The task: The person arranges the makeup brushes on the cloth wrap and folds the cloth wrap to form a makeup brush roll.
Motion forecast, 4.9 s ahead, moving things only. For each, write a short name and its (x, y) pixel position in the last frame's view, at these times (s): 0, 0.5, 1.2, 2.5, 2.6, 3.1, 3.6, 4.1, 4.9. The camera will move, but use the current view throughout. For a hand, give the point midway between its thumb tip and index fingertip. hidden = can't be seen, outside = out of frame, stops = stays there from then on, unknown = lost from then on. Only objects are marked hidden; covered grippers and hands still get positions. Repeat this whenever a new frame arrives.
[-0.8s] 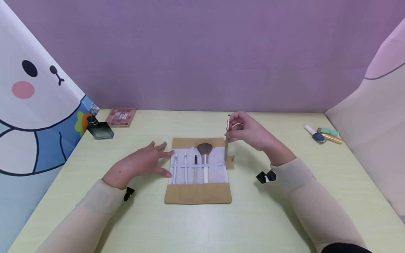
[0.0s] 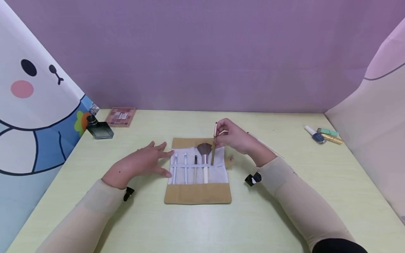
thin gold makeup brush: (214, 144) (213, 147) (214, 161) (213, 171) stops
right hand: (214, 136) (213, 136) (211, 148) (220, 138) (225, 132) (248, 124) (255, 132) (256, 139) (253, 137)

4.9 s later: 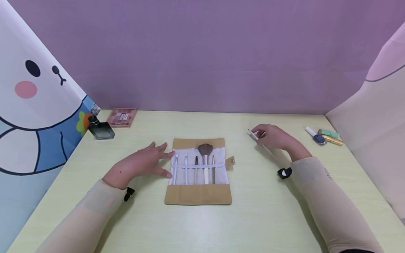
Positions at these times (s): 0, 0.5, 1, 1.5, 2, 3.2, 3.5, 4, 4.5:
thin white makeup brush: (261, 143) (252, 139) (241, 129) (227, 136) (222, 144) (220, 169) stops
right hand: (254, 137) (248, 130) (243, 120) (229, 129) (222, 137) (217, 156) (219, 152) (215, 156) (215, 158)

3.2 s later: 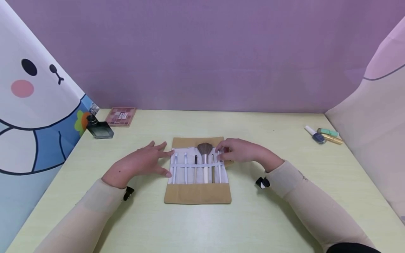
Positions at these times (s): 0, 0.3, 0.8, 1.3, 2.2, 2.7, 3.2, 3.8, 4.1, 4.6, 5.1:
tan cloth brush wrap: (198, 170) (198, 170) (198, 170) (199, 170) (202, 162) (205, 148) (203, 148) (203, 151) (203, 151) (204, 152) (205, 154)
thin gold makeup brush: (213, 171) (213, 171) (213, 171) (213, 171) (212, 148) (211, 137) (208, 136) (206, 138) (206, 138) (208, 143) (210, 147)
thin white makeup brush: (220, 169) (220, 171) (220, 171) (220, 171) (217, 144) (213, 132) (206, 131) (204, 134) (204, 134) (206, 138) (207, 142)
left hand: (171, 164) (171, 165) (177, 163) (180, 163) (187, 160) (190, 156) (186, 168) (178, 175) (176, 174) (175, 172) (173, 160)
right hand: (216, 156) (219, 151) (214, 155) (214, 158) (207, 169) (207, 176) (218, 166) (227, 167) (227, 168) (231, 165) (229, 155)

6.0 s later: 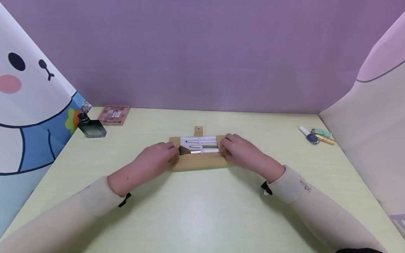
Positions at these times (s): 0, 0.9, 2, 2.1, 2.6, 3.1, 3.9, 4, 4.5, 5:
left hand: (173, 160) (177, 166) (180, 152) (179, 149) (181, 147) (192, 146) (198, 148) (199, 149) (196, 155) (194, 160)
right hand: (222, 153) (218, 164) (219, 152) (218, 149) (217, 148) (215, 145) (210, 146) (210, 147) (210, 150) (207, 155)

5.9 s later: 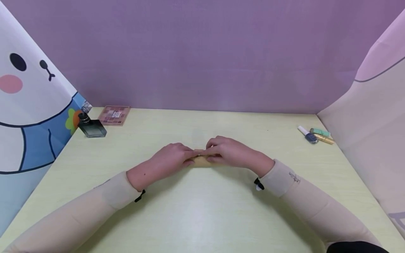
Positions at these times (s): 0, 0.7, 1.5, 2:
tan cloth brush wrap: (201, 160) (201, 160) (200, 158) (201, 149)
left hand: (195, 159) (194, 159) (185, 159) (186, 150)
right hand: (203, 158) (204, 159) (212, 157) (212, 148)

